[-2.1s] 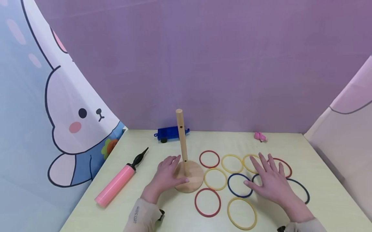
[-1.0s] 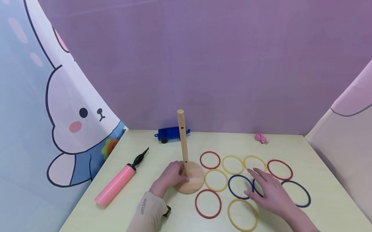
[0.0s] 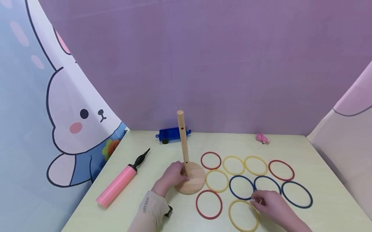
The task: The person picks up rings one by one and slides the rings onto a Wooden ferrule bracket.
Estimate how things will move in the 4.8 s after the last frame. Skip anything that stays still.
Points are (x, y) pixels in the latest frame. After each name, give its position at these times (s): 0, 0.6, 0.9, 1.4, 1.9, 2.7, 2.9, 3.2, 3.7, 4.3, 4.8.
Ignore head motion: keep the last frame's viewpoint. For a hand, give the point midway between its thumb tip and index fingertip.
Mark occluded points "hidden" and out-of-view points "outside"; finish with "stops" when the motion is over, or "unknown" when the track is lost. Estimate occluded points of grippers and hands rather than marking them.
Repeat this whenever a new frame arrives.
yellow plastic ring: (244, 216) (243, 215) (244, 216) (245, 217) (245, 214) (239, 193) (238, 189) (235, 184) (230, 174) (224, 162) (218, 153)
right hand: (250, 203) (252, 209) (251, 209) (252, 209) (253, 206) (247, 186) (246, 182) (243, 177) (240, 167) (235, 153) (228, 145)

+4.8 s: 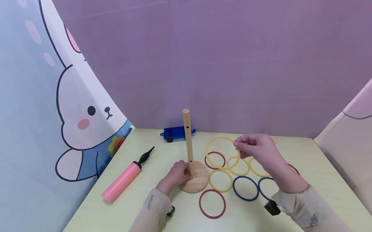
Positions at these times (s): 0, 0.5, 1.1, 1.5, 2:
yellow plastic ring: (223, 153) (220, 145) (212, 140) (206, 138) (199, 132)
right hand: (233, 145) (231, 138) (224, 133) (218, 130) (212, 126)

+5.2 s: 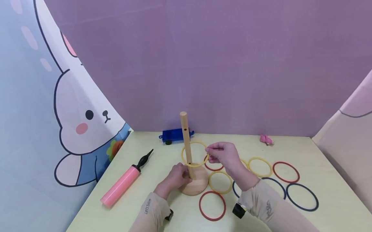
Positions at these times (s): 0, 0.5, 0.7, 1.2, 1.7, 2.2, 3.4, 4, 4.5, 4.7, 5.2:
yellow plastic ring: (195, 154) (197, 158) (198, 161) (198, 163) (198, 167) (198, 172) (192, 175) stops
right hand: (206, 150) (207, 155) (207, 157) (208, 160) (208, 164) (208, 168) (202, 172) (212, 181) (219, 191) (220, 195) (221, 200)

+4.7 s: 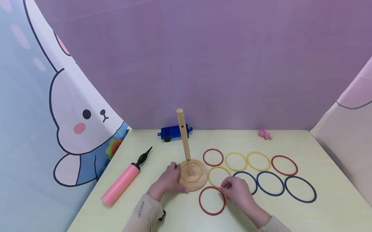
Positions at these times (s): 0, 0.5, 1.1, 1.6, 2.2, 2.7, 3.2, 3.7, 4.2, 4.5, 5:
red plastic ring: (212, 200) (212, 201) (213, 201) (213, 199) (215, 186) (215, 178) (213, 171) (209, 161) (206, 155) (205, 150) (205, 142)
right hand: (219, 190) (220, 195) (220, 196) (220, 193) (223, 180) (224, 173) (223, 166) (220, 157) (217, 150) (217, 145) (217, 135)

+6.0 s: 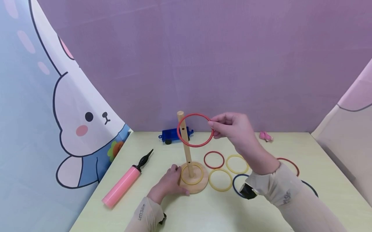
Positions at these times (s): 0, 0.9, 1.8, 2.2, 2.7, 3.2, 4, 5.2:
red plastic ring: (195, 130) (188, 121) (189, 129) (191, 134) (193, 140) (194, 147) (195, 157) (194, 168)
right hand: (209, 124) (201, 115) (201, 124) (202, 129) (203, 136) (205, 143) (205, 152) (203, 165)

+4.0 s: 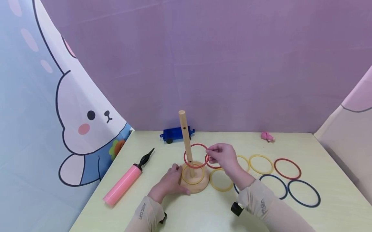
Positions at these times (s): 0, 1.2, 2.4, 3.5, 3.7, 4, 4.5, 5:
red plastic ring: (196, 156) (195, 168) (193, 174) stops
right hand: (206, 151) (204, 164) (203, 169) (223, 170) (230, 171) (240, 173) (259, 179) (274, 184)

